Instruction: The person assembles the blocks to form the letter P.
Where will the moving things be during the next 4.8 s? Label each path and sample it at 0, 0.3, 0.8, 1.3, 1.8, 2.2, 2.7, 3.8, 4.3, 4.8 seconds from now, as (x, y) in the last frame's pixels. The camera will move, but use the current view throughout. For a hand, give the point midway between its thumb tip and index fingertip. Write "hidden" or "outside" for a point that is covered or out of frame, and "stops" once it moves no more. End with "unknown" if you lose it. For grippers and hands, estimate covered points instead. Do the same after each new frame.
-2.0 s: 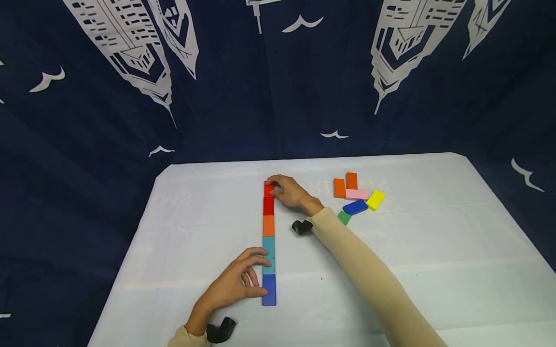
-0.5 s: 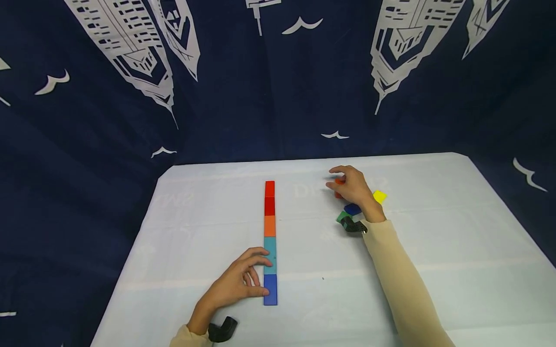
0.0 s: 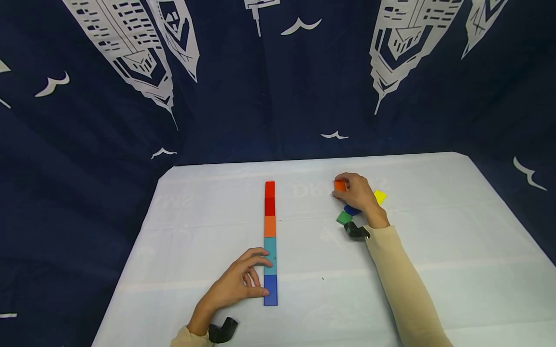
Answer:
orange rectangular block: (340, 187) (338, 187) (337, 189) (336, 188) (329, 188) (318, 186) (305, 184) (286, 185) stops
right hand: (341, 186) (338, 188) (338, 190) (339, 189) (333, 189) (321, 187) (310, 184) (292, 185) stops

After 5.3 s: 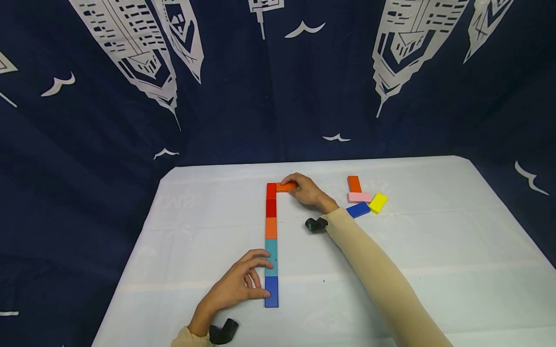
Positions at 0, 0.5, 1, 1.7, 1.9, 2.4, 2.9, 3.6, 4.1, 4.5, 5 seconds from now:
orange rectangular block: (354, 184) (354, 184) (354, 184) (354, 184) (353, 182) (353, 183) (354, 183) (341, 181) (330, 180) (322, 182) (312, 185)
right hand: (292, 187) (297, 185) (321, 178) (357, 179) (357, 180) (357, 181) (358, 181) (343, 181) (335, 180) (327, 183) (317, 185)

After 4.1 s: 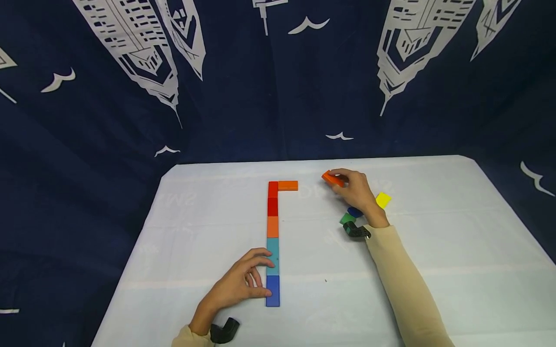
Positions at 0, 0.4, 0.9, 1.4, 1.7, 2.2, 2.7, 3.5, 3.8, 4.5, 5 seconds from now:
orange rectangular block: (333, 179) (324, 181) (314, 184) (311, 185) stops
pink rectangular block: (361, 196) (361, 196) (361, 196) (361, 196) (361, 196) (361, 196) (361, 196) (361, 196) (361, 196) (354, 195) (350, 193)
right hand: (338, 179) (329, 182) (319, 184) (315, 185) unknown

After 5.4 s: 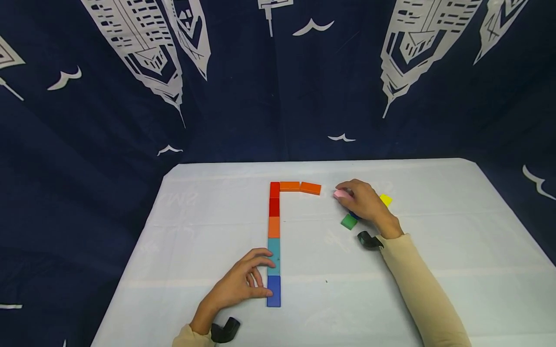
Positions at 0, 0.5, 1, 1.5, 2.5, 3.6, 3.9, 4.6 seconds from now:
pink rectangular block: (341, 195) (333, 196) (329, 197) stops
right hand: (343, 193) (334, 195) (331, 195) (331, 198) (337, 199) (361, 208) (364, 211) (367, 211)

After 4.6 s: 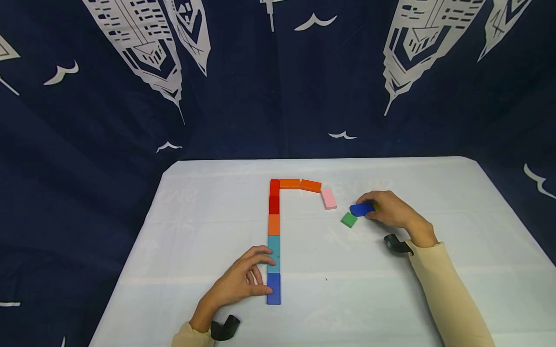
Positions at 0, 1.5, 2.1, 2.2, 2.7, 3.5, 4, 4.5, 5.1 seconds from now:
dark blue rectangular block: (361, 208) (343, 207) (332, 210) (331, 211) (327, 212) stops
right hand: (368, 210) (349, 208) (336, 212) (336, 213) (332, 214) (331, 214) (342, 210) (367, 203) (381, 208)

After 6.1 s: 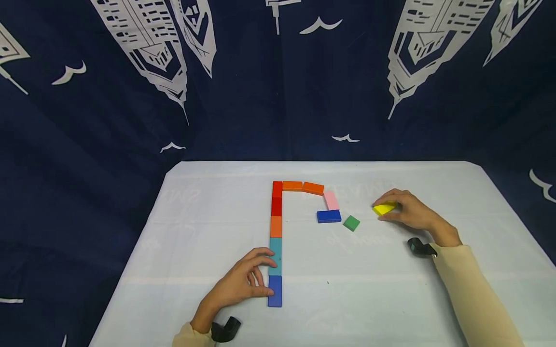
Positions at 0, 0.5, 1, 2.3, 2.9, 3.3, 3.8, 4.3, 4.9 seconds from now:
yellow rectangular block: (384, 207) (384, 205) (368, 201) (307, 213) (305, 215) stops
right hand: (383, 212) (383, 208) (366, 203) (309, 215) (306, 217) (312, 219) (315, 219) (320, 217) (350, 216)

